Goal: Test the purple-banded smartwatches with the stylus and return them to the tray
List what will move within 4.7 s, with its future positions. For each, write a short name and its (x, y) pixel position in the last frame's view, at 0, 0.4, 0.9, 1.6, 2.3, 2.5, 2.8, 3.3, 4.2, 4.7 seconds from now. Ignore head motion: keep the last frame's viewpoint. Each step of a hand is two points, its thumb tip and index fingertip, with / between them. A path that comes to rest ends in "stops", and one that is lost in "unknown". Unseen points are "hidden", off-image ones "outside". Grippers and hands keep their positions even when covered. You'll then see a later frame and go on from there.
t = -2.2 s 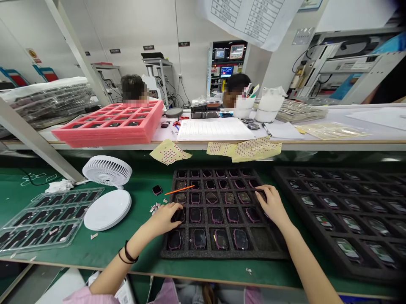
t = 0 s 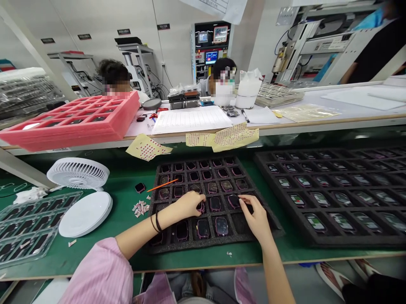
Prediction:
stack of purple smartwatches: (200, 205) (209, 201) (199, 205) (201, 206) (217, 203) (215, 204) (193, 213) (174, 208) (178, 209) (177, 213)
left hand: (198, 213)/(205, 204) (205, 207)/(209, 199) (197, 212)/(206, 201) (198, 212)/(208, 202) (214, 209)/(223, 195) (214, 209)/(221, 196) (187, 218)/(199, 200) (145, 203)/(146, 203) (143, 201)/(148, 199) (167, 205)/(171, 202)
right hand: (242, 201)/(239, 199) (242, 201)/(239, 199) (242, 201)/(239, 199) (241, 202)/(238, 200) (244, 201)/(240, 200) (234, 204)/(232, 196) (189, 216)/(189, 201) (179, 200)/(172, 199) (185, 202)/(177, 197) (181, 210)/(182, 194)

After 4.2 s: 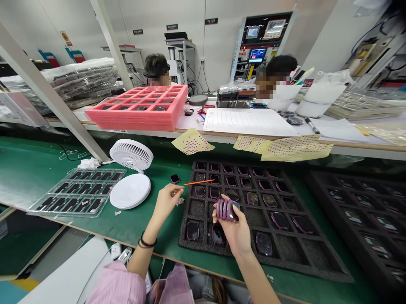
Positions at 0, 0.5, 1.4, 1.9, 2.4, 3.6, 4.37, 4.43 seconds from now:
stack of purple smartwatches: (226, 210) (225, 214) (216, 220) (224, 213) (223, 214) (216, 230) (209, 229) (210, 229)
left hand: (183, 191)/(186, 190) (215, 203)/(217, 200) (206, 209)/(205, 208) (179, 202)/(181, 203) (181, 206)/(183, 206) (208, 237)/(206, 233) (178, 202)/(180, 202) (179, 202)/(180, 204)
right hand: (232, 204)/(222, 197) (230, 213)/(227, 195) (221, 217)/(218, 197) (231, 208)/(226, 192) (229, 208)/(223, 194) (215, 222)/(204, 221) (212, 219)/(202, 207) (213, 219)/(203, 206)

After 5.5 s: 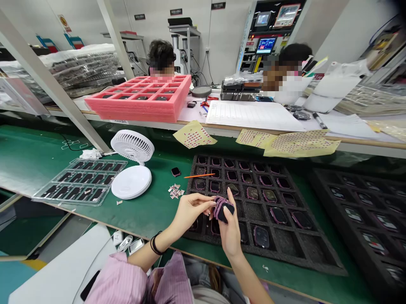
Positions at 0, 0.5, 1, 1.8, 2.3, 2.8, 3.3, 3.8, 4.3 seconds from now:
stack of purple smartwatches: (223, 209) (229, 209) (224, 207) (229, 206) (230, 205) (232, 205) (229, 206) (233, 213) (247, 210)
left hand: (218, 203)/(215, 202) (223, 214)/(223, 198) (182, 191)/(182, 192) (223, 198)/(225, 193) (227, 204)/(230, 192) (229, 222)/(229, 191) (227, 210)/(235, 194) (239, 228)/(244, 204) (224, 206)/(220, 192)
right hand: (225, 206)/(228, 190) (229, 207)/(238, 191) (225, 204)/(230, 189) (230, 202)/(235, 186) unknown

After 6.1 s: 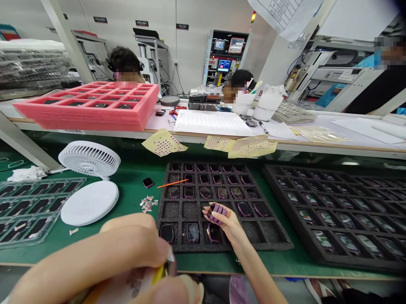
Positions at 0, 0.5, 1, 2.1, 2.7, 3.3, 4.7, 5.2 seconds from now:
stack of purple smartwatches: (216, 213) (216, 213) (217, 213) (211, 217) (203, 210) hidden hidden hidden
stack of purple smartwatches: hidden hidden hidden hidden hidden hidden (269, 209) (242, 227)
right hand: (212, 214)/(211, 204) (212, 214)/(211, 204) (212, 214)/(210, 204) (203, 220)/(201, 208) (221, 201)/(217, 199) (211, 224)/(206, 208) (280, 226)/(273, 216) (279, 227)/(273, 217)

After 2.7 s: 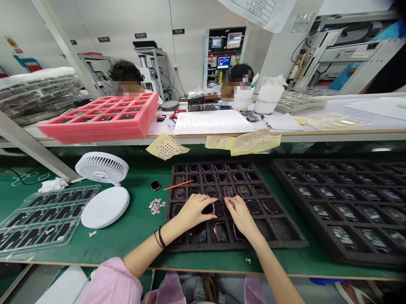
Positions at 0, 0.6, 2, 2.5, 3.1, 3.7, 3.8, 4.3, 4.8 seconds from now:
stack of purple smartwatches: hidden hidden (279, 204) (249, 223) (240, 225) (230, 216) (228, 215) (226, 217) (224, 215)
left hand: (215, 218)/(216, 200) (199, 212)/(205, 201) (279, 209)/(276, 202) (251, 232)/(252, 219) (239, 233)/(244, 223) (238, 231)/(238, 215) (236, 225)/(236, 211) (227, 214)/(229, 206) (224, 209)/(226, 206)
right hand: (226, 198)/(223, 197) (217, 222)/(211, 207) (290, 222)/(283, 212) (289, 222)/(282, 213) (287, 222)/(281, 213) (258, 230)/(253, 218) (245, 234)/(242, 221) (237, 226)/(234, 214) (236, 225)/(233, 210)

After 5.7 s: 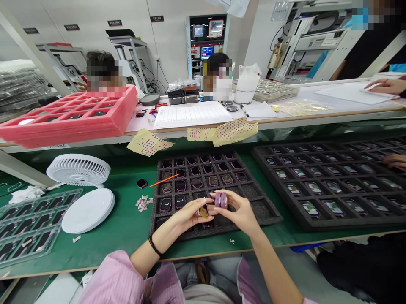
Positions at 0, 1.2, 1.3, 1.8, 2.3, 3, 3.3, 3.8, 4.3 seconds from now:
stack of purple smartwatches: (213, 205) (202, 209) (204, 209) (202, 207) (206, 212) (211, 201) (202, 200) (202, 203) (211, 214)
right hand: (215, 209)/(214, 194) (209, 213)/(200, 207) (213, 212)/(203, 207) (213, 213)/(202, 207) (210, 217)/(203, 206) (218, 208)/(213, 192) (227, 218)/(223, 210) (228, 217)/(220, 215) (215, 218)/(204, 206)

